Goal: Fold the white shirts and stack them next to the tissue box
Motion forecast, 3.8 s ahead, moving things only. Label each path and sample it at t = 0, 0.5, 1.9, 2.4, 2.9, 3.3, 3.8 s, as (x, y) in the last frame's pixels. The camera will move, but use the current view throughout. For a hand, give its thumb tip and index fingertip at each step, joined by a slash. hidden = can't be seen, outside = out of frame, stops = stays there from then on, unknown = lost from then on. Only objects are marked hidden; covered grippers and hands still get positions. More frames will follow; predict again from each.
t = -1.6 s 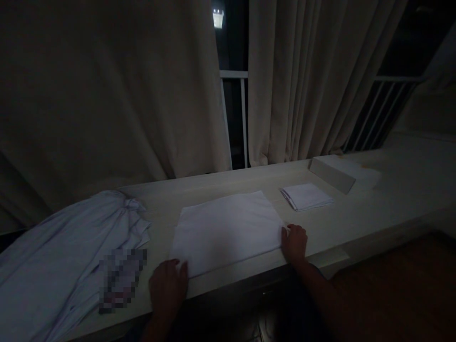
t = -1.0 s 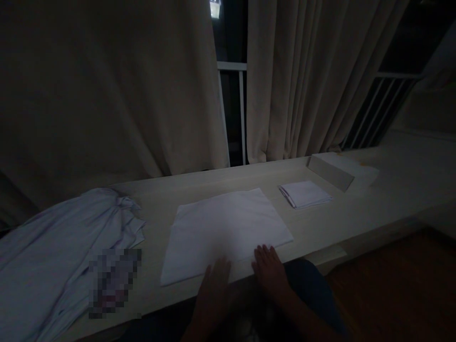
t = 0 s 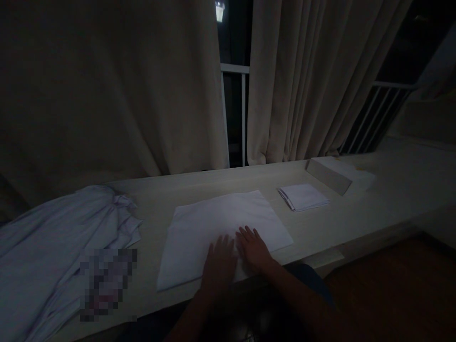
partly folded white shirt: (222, 234) (222, 234) (222, 234) (227, 235) (230, 235) stops
left hand: (233, 260)/(234, 244) (236, 255)/(234, 238) (196, 247)/(183, 243) unknown

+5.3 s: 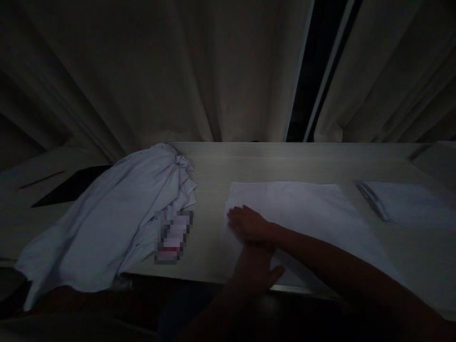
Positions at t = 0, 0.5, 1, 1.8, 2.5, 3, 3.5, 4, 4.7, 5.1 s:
left hand: (283, 271)/(278, 238) (284, 268)/(280, 235) (284, 270)/(279, 238) (248, 254)/(230, 231) (241, 248)/(225, 226) (239, 252)/(229, 228) (337, 298)/(341, 266) (380, 306)/(396, 285) (378, 311)/(396, 288) (374, 314)/(394, 287)
right hand: (231, 222)/(227, 211) (218, 206)/(221, 193) (264, 220)/(264, 206) (302, 243)/(302, 225) (297, 259)/(300, 235) (339, 266)/(347, 243) (359, 260)/(355, 242) (342, 251)/(342, 232) (319, 193)/(329, 188) (323, 185)/(331, 178)

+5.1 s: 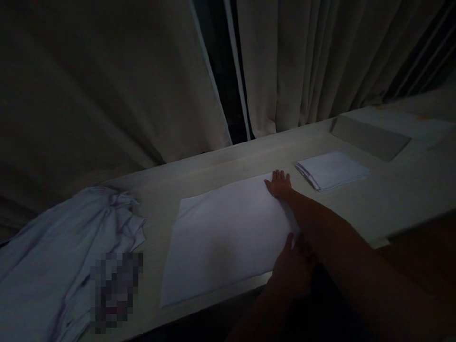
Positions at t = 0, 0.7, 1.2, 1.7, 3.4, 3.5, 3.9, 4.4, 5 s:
partly folded white shirt: (232, 235) (232, 235) (232, 235) (232, 235) (226, 275) (227, 277) (229, 281) (229, 285) outside
left hand: (317, 280)/(325, 250) (318, 269)/(320, 242) (318, 275)/(318, 245) (211, 266)/(205, 244) (155, 337)/(172, 304) (153, 337)/(171, 303) outside/(170, 313) (150, 337)/(166, 309) (91, 316)/(99, 297)
right hand: (265, 179)/(272, 169) (230, 204)/(230, 193) (239, 223)/(239, 207) (228, 280)/(225, 252) (332, 269)/(316, 259) (332, 270)/(315, 257) (334, 267)/(318, 254) (339, 273)/(324, 262) (360, 217)/(352, 212)

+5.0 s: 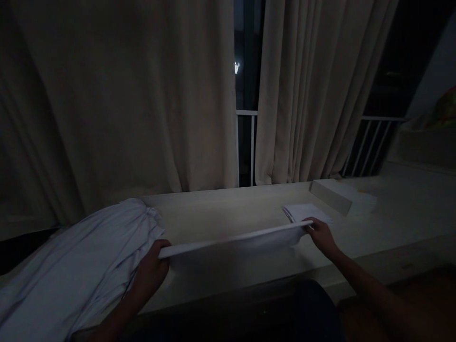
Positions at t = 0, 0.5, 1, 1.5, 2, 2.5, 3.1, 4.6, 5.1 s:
partly folded white shirt: (237, 255) (230, 242) (234, 252) (237, 253) (235, 255) (235, 254) (234, 253) (233, 248) (236, 251)
left hand: (167, 256)/(172, 248) (183, 208)/(177, 204) (188, 249)/(182, 248) (190, 257)/(185, 256) (195, 256)/(188, 254) (192, 254)/(189, 255) (200, 253)/(199, 255) (203, 250)/(206, 250) (200, 236)/(192, 240)
right hand: (303, 225)/(302, 225) (280, 193)/(281, 190) (280, 232)/(281, 227) (283, 235)/(280, 231) (240, 241)/(238, 236) (237, 242)/(235, 240) (237, 242)/(235, 239) (221, 271)/(217, 259) (221, 271)/(218, 260)

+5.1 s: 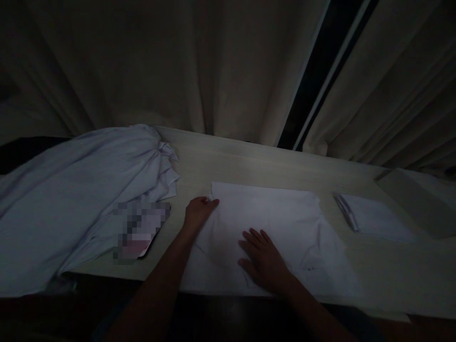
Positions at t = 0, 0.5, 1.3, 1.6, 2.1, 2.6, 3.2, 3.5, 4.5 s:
partly folded white shirt: (266, 240) (266, 239) (265, 238) (265, 237) (265, 237) (264, 238) (267, 236) (267, 236) (252, 237)
left hand: (219, 201)/(208, 200) (222, 201)/(212, 192) (221, 198)/(217, 196) (216, 197)/(211, 195) (211, 224)/(199, 232) (205, 224)/(198, 231) (241, 218)/(232, 201) (236, 205)/(222, 190) (287, 270)/(288, 241)

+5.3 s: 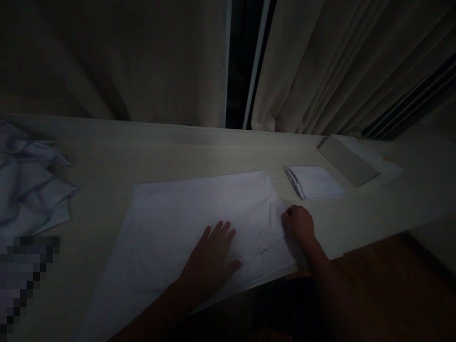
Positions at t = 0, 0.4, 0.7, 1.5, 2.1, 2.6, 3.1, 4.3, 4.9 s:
partly folded white shirt: (202, 239) (203, 238) (196, 231) (219, 229) (214, 235) (211, 234) (207, 233) (200, 230) (200, 229)
right hand: (288, 214)/(288, 216) (285, 213)/(291, 210) (278, 210)/(282, 204) (267, 210)/(271, 208) (271, 210)/(277, 208) (269, 214)/(271, 212) (278, 209)/(274, 206) (254, 175)/(259, 177) (259, 182)/(260, 182)

